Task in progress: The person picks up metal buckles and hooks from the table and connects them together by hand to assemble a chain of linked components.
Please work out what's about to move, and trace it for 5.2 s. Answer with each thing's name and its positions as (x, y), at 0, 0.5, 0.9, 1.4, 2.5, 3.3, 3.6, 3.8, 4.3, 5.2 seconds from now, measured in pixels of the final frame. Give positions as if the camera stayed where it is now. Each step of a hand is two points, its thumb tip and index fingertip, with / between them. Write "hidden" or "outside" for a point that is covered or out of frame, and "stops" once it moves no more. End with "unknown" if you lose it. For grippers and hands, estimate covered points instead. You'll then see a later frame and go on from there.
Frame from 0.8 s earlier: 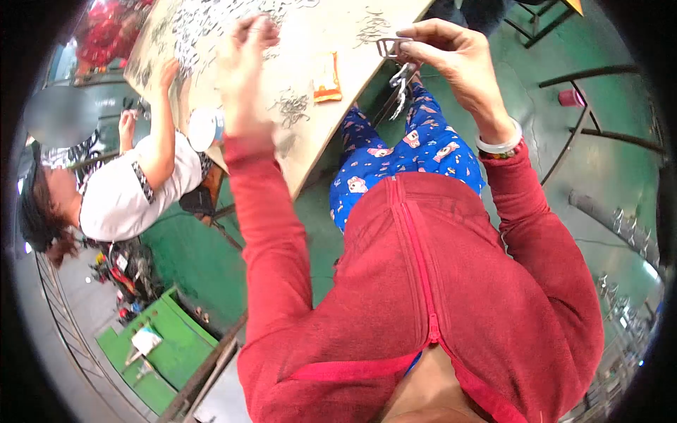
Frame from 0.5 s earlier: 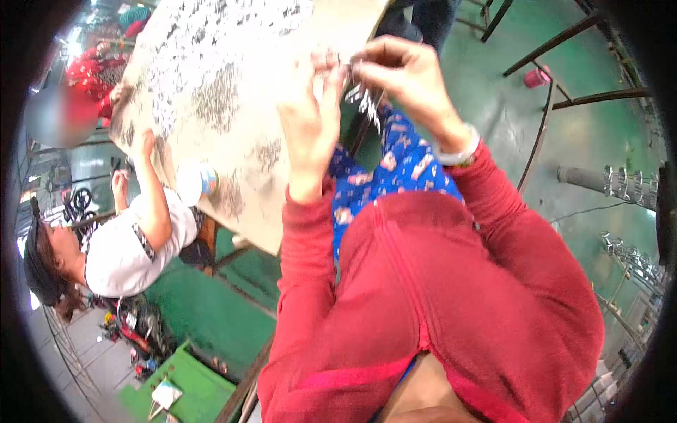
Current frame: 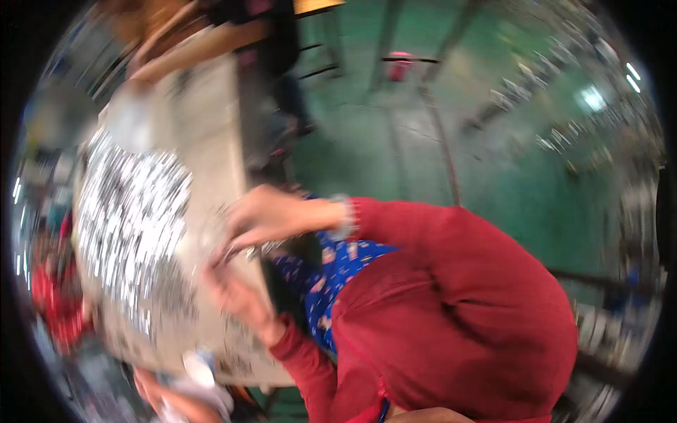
chain of linked metal buckles and hooks: (257, 251) (243, 245) (251, 283) (242, 282) (255, 286) (262, 316) (268, 268) (263, 257) (234, 244) (240, 267)
silver metal buckle: hidden hidden (207, 239) (218, 267) (229, 272) (236, 294) hidden hidden hidden hidden
left hand: (225, 263)/(217, 250) (234, 258)/(232, 251) (224, 270)/(219, 267) (208, 290)/(203, 287) (172, 300)/(165, 300) (177, 301)/(177, 301) (217, 277)/(212, 264) (231, 253)/(225, 242) (215, 240)/(214, 233) (238, 271)/(232, 268)
right hand: (236, 243)/(228, 239) (185, 181)/(181, 183) (208, 230)/(200, 223) (230, 258)/(223, 255) (236, 261)/(228, 259) (226, 274)/(217, 267) (242, 256)/(230, 243) (246, 245)/(236, 235) (231, 164)/(224, 159) (179, 212)/(177, 208)

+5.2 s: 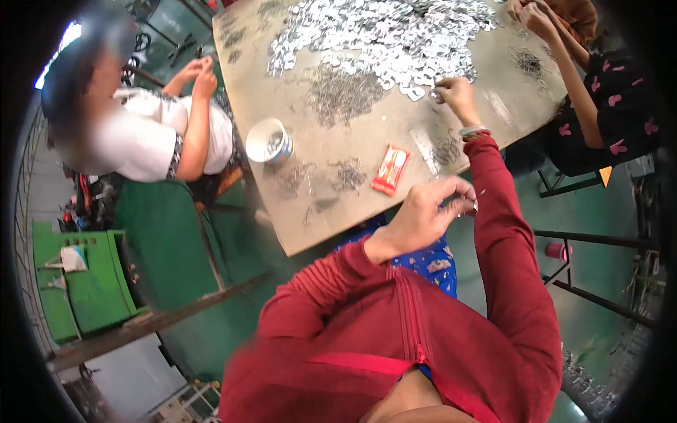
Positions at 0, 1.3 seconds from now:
chain of linked metal buckles and hooks: (473, 207) (443, 197)
silver metal buckle: (436, 94) (451, 171)
left hand: (467, 204)/(469, 198) (355, 127)/(352, 121)
right hand: (436, 92)/(437, 87) (466, 181)/(468, 176)

